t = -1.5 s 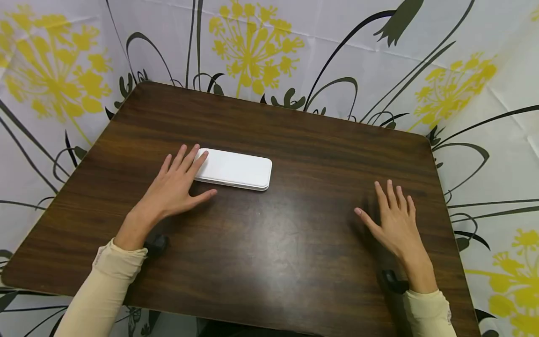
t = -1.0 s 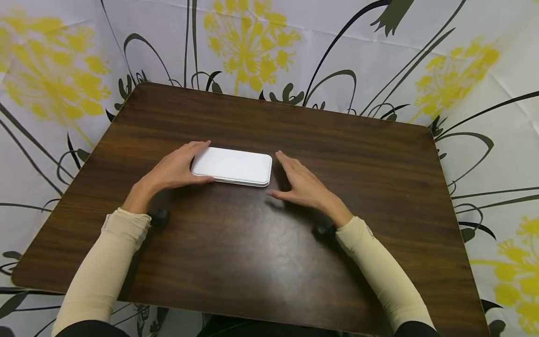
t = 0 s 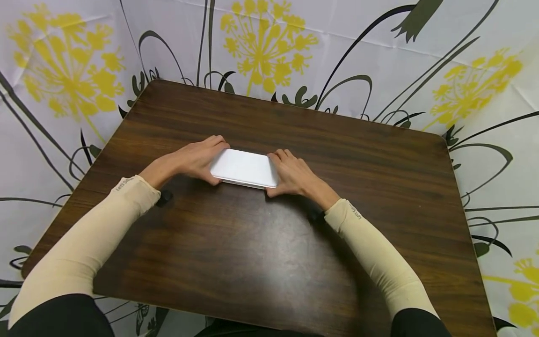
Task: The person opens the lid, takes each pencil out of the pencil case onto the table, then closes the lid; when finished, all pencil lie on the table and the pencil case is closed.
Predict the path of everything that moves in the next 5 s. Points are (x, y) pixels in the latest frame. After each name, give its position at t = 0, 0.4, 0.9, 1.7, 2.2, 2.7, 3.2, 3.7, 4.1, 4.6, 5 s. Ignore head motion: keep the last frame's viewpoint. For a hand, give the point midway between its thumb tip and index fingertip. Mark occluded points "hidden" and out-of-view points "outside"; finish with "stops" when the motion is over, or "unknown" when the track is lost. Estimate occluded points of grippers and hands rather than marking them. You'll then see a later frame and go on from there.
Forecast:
white pencil case lid: (244, 167) (245, 167) (240, 161) (243, 139) (248, 137) stops
teal pencil: hidden hidden hidden (244, 161) (244, 161) (244, 161) (244, 161) (244, 161) (243, 161) (253, 160) (321, 167)
left hand: (217, 166) (218, 166) (199, 161) stops
right hand: (258, 172) (258, 171) (265, 174) (272, 141) (273, 130) (267, 143) (258, 168) (258, 167) (259, 167) (278, 164) (339, 171)

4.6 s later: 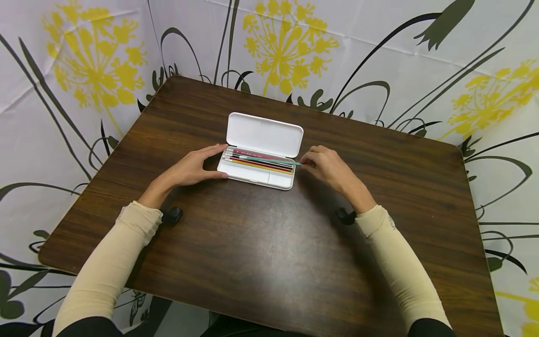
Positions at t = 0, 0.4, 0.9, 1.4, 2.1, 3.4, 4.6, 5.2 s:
teal pencil: (269, 159) (335, 169) (349, 173) stops
black striped pencil: hidden (260, 159) (260, 159) (260, 159) (260, 159) (259, 160) (268, 156) (345, 179)
right hand: (293, 165) (353, 175) (366, 180) (363, 182) (363, 182) (277, 167) (293, 161) (367, 186)

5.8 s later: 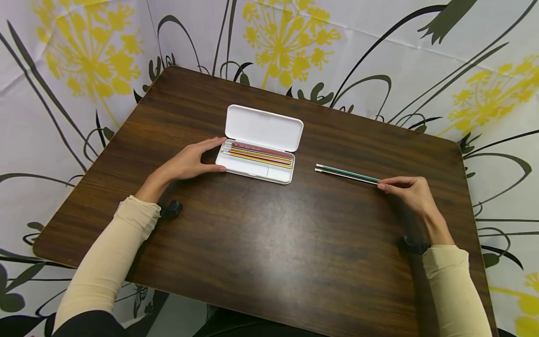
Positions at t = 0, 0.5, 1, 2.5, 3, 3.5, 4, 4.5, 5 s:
red pencil: (259, 155) (259, 155) (259, 155) (259, 155) (259, 155) (257, 156) (257, 155) (259, 152) (307, 163)
right hand: (369, 184) (368, 185) (367, 185) (278, 159) (274, 162) (271, 162) (272, 161) (280, 161) (327, 171)

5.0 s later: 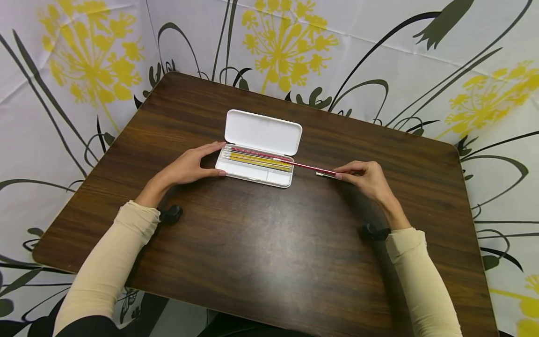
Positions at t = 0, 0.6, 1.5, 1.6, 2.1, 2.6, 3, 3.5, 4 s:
red pencil: (307, 167) (349, 181) (348, 184) (348, 184) (349, 186) (349, 186) (350, 187) (358, 188) (358, 188)
right hand: (326, 174) (367, 189) (366, 191) (366, 191) (365, 193) (364, 194) (366, 190) (324, 169) (284, 158)

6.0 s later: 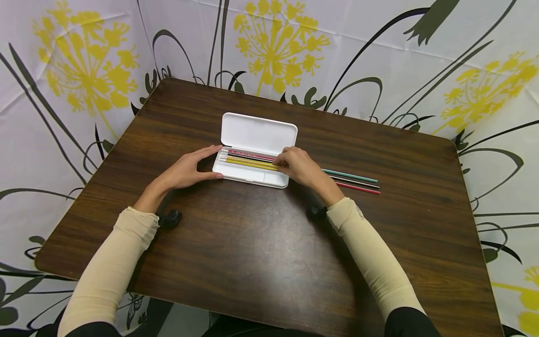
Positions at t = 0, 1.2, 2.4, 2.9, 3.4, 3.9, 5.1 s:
yellow striped pencil: (254, 162) (258, 159) (336, 177) (344, 183) (344, 187) stops
right hand: (265, 168) (282, 164) (355, 184) (363, 189) (363, 191) (363, 193) (352, 178)

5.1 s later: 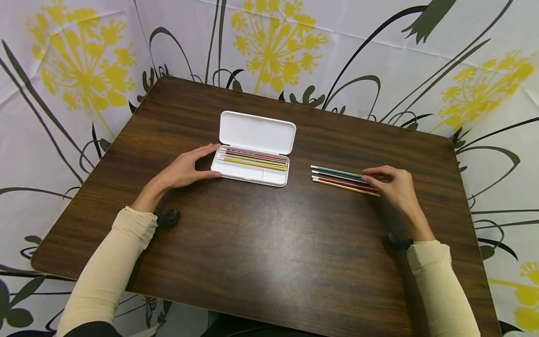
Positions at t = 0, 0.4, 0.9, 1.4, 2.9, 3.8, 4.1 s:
right hand: (350, 176) (308, 163) (279, 155) (273, 159) (265, 166) (270, 161) (287, 164)

